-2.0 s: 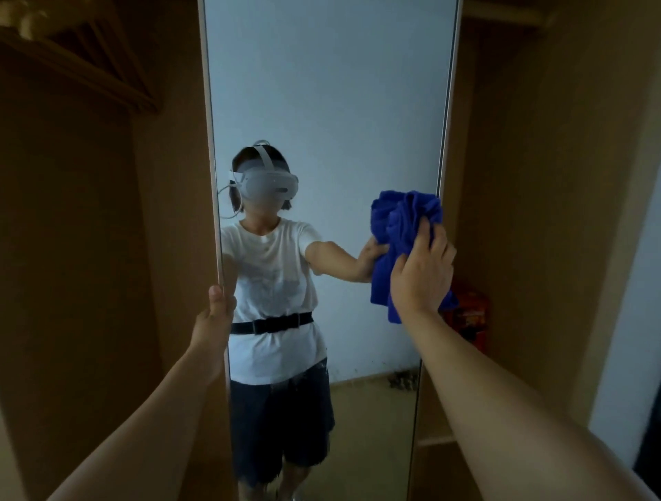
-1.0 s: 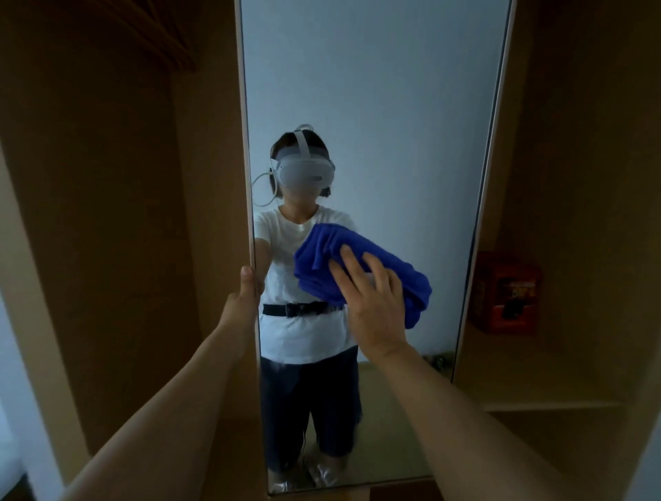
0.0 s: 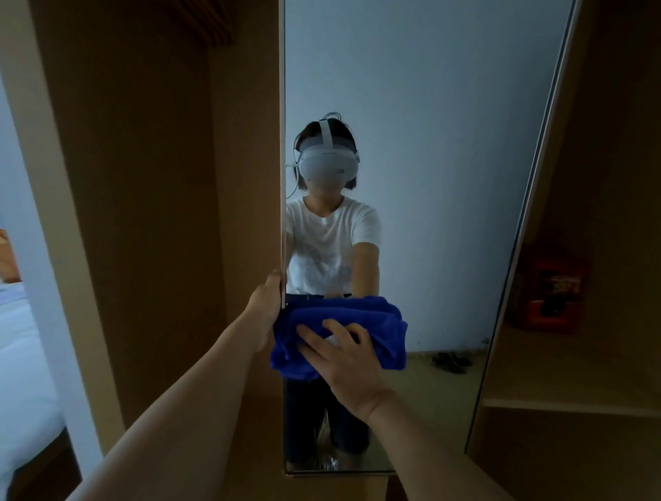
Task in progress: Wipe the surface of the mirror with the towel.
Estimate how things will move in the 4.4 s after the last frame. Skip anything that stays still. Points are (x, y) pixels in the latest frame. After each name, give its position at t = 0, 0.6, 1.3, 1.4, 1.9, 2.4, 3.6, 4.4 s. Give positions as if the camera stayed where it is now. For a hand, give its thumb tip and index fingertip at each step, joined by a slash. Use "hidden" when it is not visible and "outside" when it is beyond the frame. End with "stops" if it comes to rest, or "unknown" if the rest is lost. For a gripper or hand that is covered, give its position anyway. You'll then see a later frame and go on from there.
blue towel: (339, 333) (339, 354) (367, 347) (369, 350) (377, 338) (414, 324) (437, 383) (357, 372)
left hand: (278, 271)/(292, 289) (276, 268)/(287, 285) (273, 275)/(294, 297) (272, 275)/(292, 298) (274, 288)/(291, 314) (279, 343)/(290, 362) (273, 349)/(292, 369) (275, 354)/(299, 372)
right hand: (316, 365)/(300, 343) (320, 383)/(300, 364) (358, 364)/(334, 349) (361, 366)/(336, 352) (370, 343)/(349, 323) (411, 336)/(402, 298) (427, 385)/(438, 358) (345, 378)/(336, 351)

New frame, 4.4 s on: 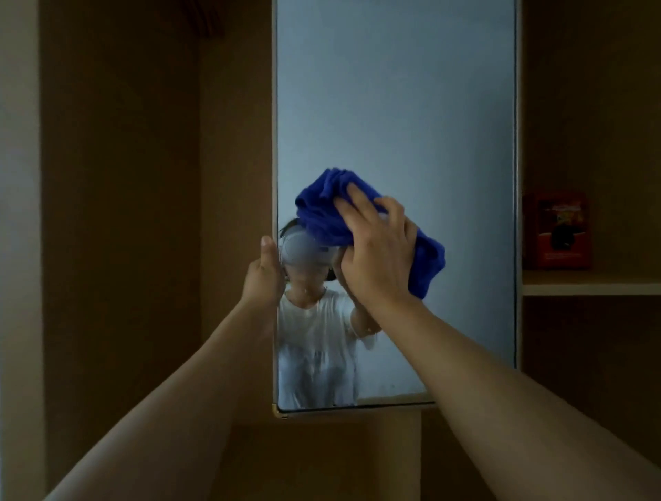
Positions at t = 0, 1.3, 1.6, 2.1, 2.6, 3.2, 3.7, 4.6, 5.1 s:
blue towel: (367, 227) (336, 362) (338, 392) (381, 392) (361, 398) (452, 382) (494, 303) (465, 382) (378, 341)
left hand: (263, 236)/(293, 266) (264, 234)/(283, 264) (268, 236)/(281, 269) (269, 237)/(277, 266) (266, 237)/(271, 260) (256, 234)/(272, 264) (257, 235)/(269, 255) unknown
right hand: (352, 243)/(339, 198) (313, 381)/(289, 363) (320, 420)/(294, 409) (365, 422)/(340, 408) (344, 425)/(321, 413) (450, 398)/(420, 367) (478, 313)/(501, 273) (438, 393)/(468, 362) (356, 364)/(361, 316)

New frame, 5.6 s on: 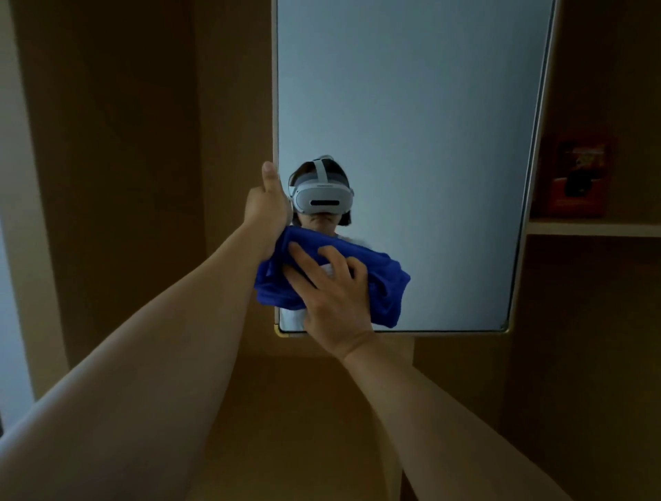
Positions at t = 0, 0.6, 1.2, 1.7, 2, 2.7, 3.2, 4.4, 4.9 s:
blue towel: (333, 277) (362, 326) (379, 326) (342, 329) (358, 323) (349, 325) (347, 282) (356, 288) (358, 312)
right hand: (310, 288)/(287, 264) (346, 361)/(322, 337) (365, 350)/(340, 334) (316, 352)/(282, 325) (340, 345)/(308, 324) (329, 355)/(303, 333) (330, 270)/(318, 242) (343, 310)/(312, 286) (336, 338)/(307, 319)

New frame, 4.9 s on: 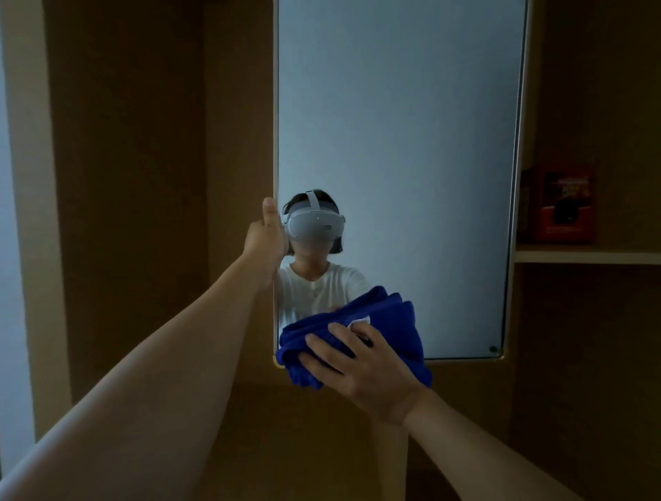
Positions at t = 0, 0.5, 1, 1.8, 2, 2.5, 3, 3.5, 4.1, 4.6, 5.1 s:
blue towel: (354, 339) (356, 241) (390, 330) (452, 293) (468, 260) (429, 219) (349, 267) (335, 246) (331, 238) (323, 131) outside
left hand: (268, 197)/(283, 231) (267, 195)/(291, 229) (266, 197)/(280, 231) (260, 197)/(267, 223) (261, 197)/(268, 221) (265, 197)/(282, 233) (266, 198)/(288, 234) (267, 199)/(288, 227) (262, 199)/(289, 228) (272, 207)/(288, 219) (272, 28)/(291, 53)
right hand: (333, 365)/(305, 346) (336, 252)/(318, 221) (376, 353)/(348, 331) (438, 311)/(427, 275) (453, 272)/(460, 236) (409, 224)/(418, 187) (326, 279)/(319, 243) (311, 246)/(316, 203) (305, 240)/(310, 196) (298, 147)/(298, 96) (338, 3)/outside

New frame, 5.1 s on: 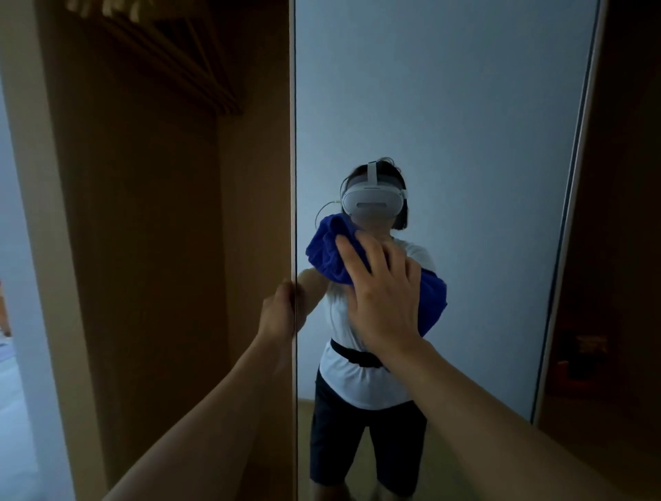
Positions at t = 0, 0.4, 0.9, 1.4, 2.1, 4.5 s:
blue towel: (374, 271) (375, 265) (358, 170) (366, 57) outside outside
left hand: (289, 282)/(307, 292) (291, 248)/(312, 253) (292, 171)/(312, 177) (292, 177)/(309, 188) (292, 178)/(297, 186) (284, 181)/(300, 195)
right hand: (353, 285)/(347, 239) (358, 296)/(331, 249) (340, 190)/(317, 143) (339, 69)/(327, 9) outside outside

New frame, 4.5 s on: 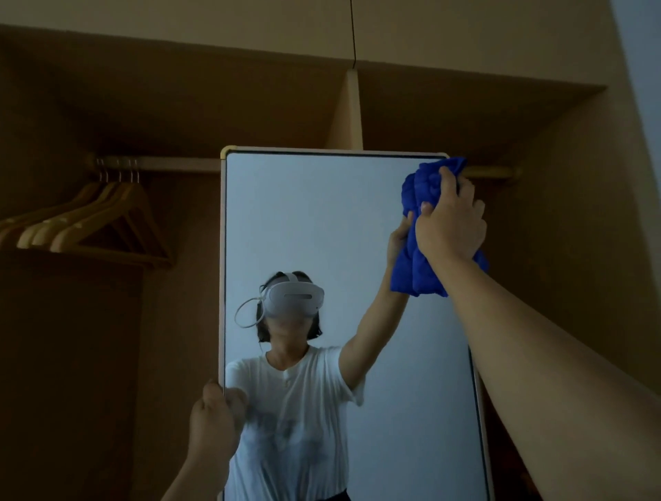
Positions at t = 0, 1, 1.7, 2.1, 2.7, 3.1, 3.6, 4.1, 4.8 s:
blue towel: (436, 227) (339, 277) (322, 250) (287, 331) (354, 314) (443, 318) (426, 343) (341, 389) (291, 390)
left hand: (213, 386)/(232, 394) (216, 388)/(236, 404) (215, 385)/(234, 402) (222, 389)/(222, 396) (211, 389)/(229, 399) (213, 392)/(230, 401) (214, 388)/(232, 404) (212, 411)/(240, 430) (211, 431)/(245, 446)
right hand: (425, 201)/(449, 168) (311, 271)/(316, 223) (297, 246)/(304, 194) (259, 354)/(247, 303) (328, 323)/(325, 272) (425, 303)/(450, 261) (401, 334)/(422, 289) (310, 409)/(312, 352) (278, 410)/(254, 363)

